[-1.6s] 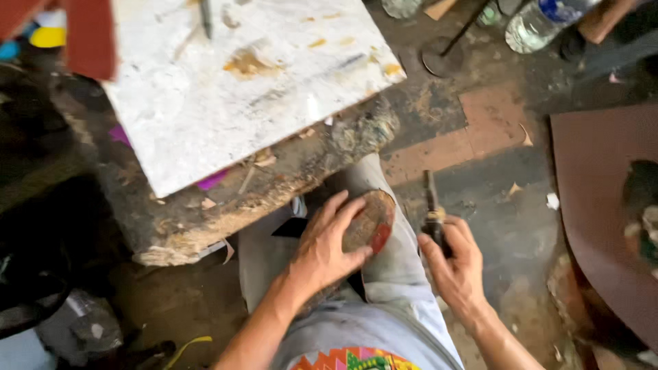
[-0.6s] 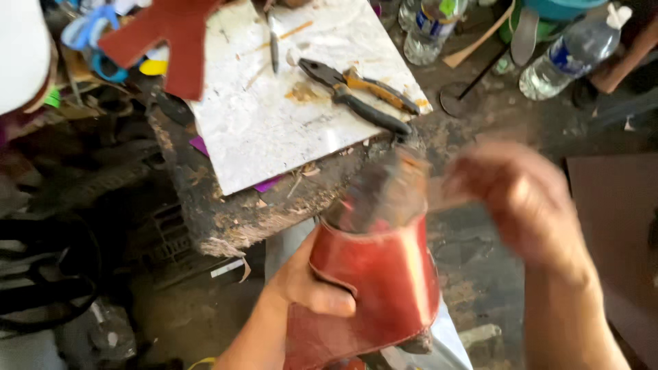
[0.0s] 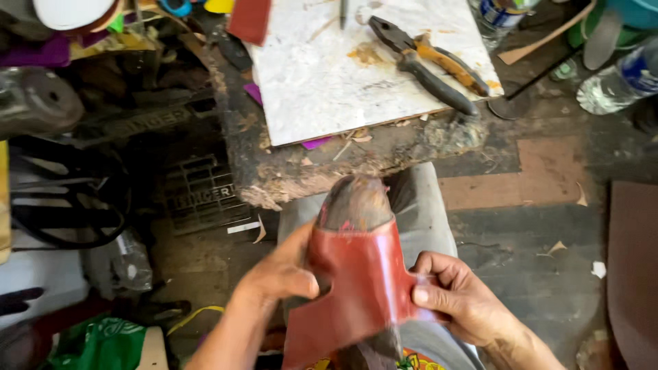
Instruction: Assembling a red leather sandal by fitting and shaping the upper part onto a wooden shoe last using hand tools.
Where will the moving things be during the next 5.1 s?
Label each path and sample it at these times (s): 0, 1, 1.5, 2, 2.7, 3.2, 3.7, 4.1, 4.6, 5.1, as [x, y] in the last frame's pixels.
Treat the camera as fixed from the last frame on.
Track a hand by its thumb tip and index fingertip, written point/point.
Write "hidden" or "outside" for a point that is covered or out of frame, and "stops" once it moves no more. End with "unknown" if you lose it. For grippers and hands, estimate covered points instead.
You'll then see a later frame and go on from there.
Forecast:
wooden shoe last with red leather upper: [358, 277] [316, 295] [301, 304] [301, 303] [307, 303] [310, 308] [314, 307] [308, 304] [314, 299] [322, 291]
left hand: [314, 290]/[353, 222] [295, 288]/[307, 234] [273, 305]/[288, 231] [261, 293]/[283, 233] [269, 295]/[277, 231] [281, 300]/[289, 240] [285, 303]/[300, 230] [277, 294]/[293, 230] [286, 291]/[298, 241] [309, 276]/[311, 231]
right hand: [417, 295]/[431, 291] [373, 303]/[379, 306] [351, 309]/[345, 305] [337, 259]/[324, 276] [337, 259]/[331, 268] [340, 253]/[343, 262] [334, 273]/[309, 268] [384, 272]/[365, 295] [367, 302]/[366, 306] [360, 300]/[341, 266]

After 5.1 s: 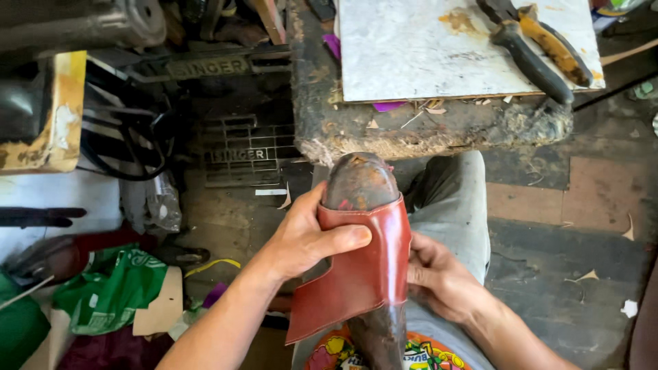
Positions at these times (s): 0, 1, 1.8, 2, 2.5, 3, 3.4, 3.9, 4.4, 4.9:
wooden shoe last with red leather upper: [365, 257] [432, 272] [453, 250] [457, 253] [462, 262] [489, 266] [487, 262] [458, 233] [446, 239] [454, 252]
left hand: [365, 235]/[366, 195] [380, 334]/[363, 287] [448, 256]/[436, 265] [440, 265]/[431, 274] [426, 291]/[415, 283] [436, 290]/[452, 235] [451, 291]/[454, 241] [451, 283]/[447, 220] [431, 302]/[425, 215] [402, 324]/[421, 232]
right hand: [399, 274]/[381, 239] [465, 279]/[423, 264] [484, 359]/[431, 299] [461, 361]/[415, 306] [470, 348]/[412, 287] [523, 308]/[455, 231] [490, 300]/[472, 240] [463, 264]/[465, 193] [460, 273]/[469, 190] [491, 248]/[459, 206]

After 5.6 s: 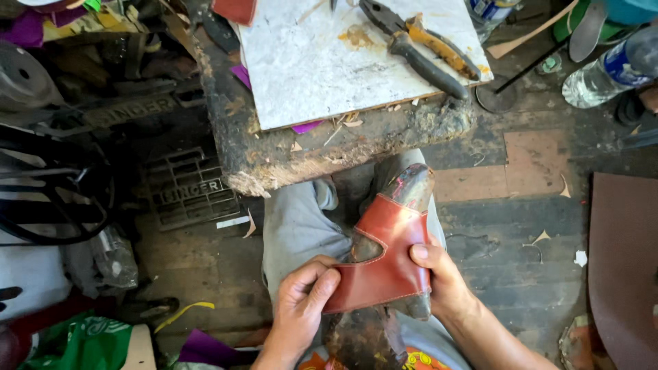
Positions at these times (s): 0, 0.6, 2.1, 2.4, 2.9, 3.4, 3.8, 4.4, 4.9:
wooden shoe last with red leather upper: [386, 262] [375, 255] [354, 259] [357, 262] [352, 264] [356, 262] [345, 261] [301, 263] [281, 293]
left hand: [333, 273]/[336, 292] [320, 278]/[316, 297] [306, 288]/[311, 296] [306, 292]/[298, 314] [309, 285]/[304, 304] [308, 291]/[303, 280] [299, 288]/[307, 280] [302, 279]/[303, 235] [238, 303]/[282, 272]
right hand: [415, 252]/[381, 228] [392, 265]/[366, 218] [381, 227]/[353, 225] [383, 226]/[353, 229] [376, 231]/[344, 231] [382, 234]/[354, 227] [360, 236]/[345, 224] [320, 275]/[313, 246] [333, 287]/[339, 291]

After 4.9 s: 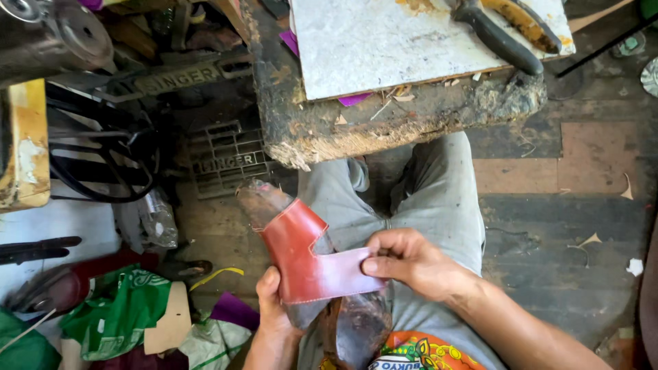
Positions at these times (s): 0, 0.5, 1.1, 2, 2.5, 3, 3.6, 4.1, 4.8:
wooden shoe last with red leather upper: [314, 267] [312, 276] [316, 253] [443, 240] [456, 220] [396, 197] [379, 202] [380, 204] [382, 195]
left hand: [272, 273]/[315, 247] [274, 286]/[318, 243] [314, 275]/[302, 225] [395, 284]/[395, 227] [425, 271]/[403, 197] [384, 227]/[378, 178] [350, 236]/[335, 172] [363, 235]/[356, 183] [382, 222]/[379, 196]
right hand: [366, 268]/[372, 272] [358, 278]/[360, 276] [354, 305]/[348, 258] [430, 352]/[417, 320] [413, 253]/[406, 238] [411, 246]/[403, 240] [380, 224]/[382, 188] [384, 223]/[381, 191] [386, 220]/[385, 195]

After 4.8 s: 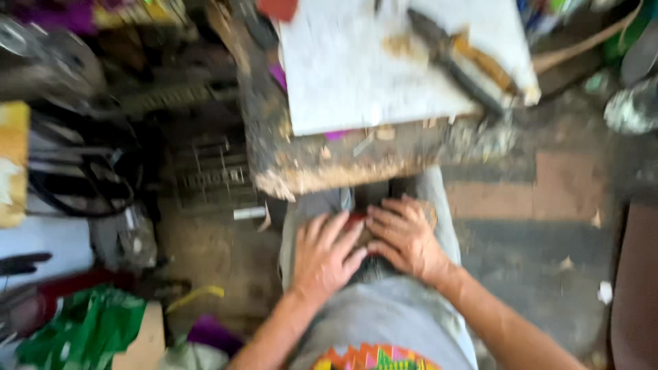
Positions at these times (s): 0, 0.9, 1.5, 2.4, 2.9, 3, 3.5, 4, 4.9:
wooden shoe last with red leather upper: [365, 224] [377, 229] [380, 231] [377, 233] [378, 233] [378, 234] [378, 234] [378, 234] [372, 234]
right hand: [368, 249]/[368, 224] [461, 106]/[465, 111] [424, 111]/[432, 108] [375, 128]/[382, 127] [340, 135]/[346, 134] [343, 134]/[348, 134] [333, 138]/[339, 136] [357, 140]/[359, 142] [384, 223]/[383, 233]

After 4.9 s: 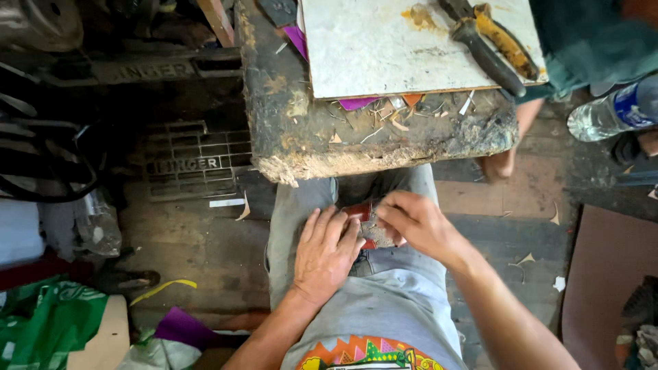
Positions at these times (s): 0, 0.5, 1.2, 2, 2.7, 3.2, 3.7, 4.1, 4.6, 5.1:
wooden shoe last with red leather upper: [368, 224] [368, 224] [368, 224] [368, 225] [367, 228] [363, 239] [363, 240] [371, 227] [380, 202] [391, 199]
left hand: [364, 237]/[356, 221] [366, 236]/[358, 218] [362, 234]/[355, 220] [350, 218]/[346, 216] [349, 225]/[345, 224] [343, 226]/[336, 233] [343, 231]/[340, 235] [345, 219]/[341, 227] [358, 202]/[352, 200] [364, 196]/[360, 196]
right hand: [383, 213]/[381, 223] [367, 208]/[367, 220] [357, 210]/[362, 218] [353, 212]/[357, 222] [395, 186]/[390, 182] unknown

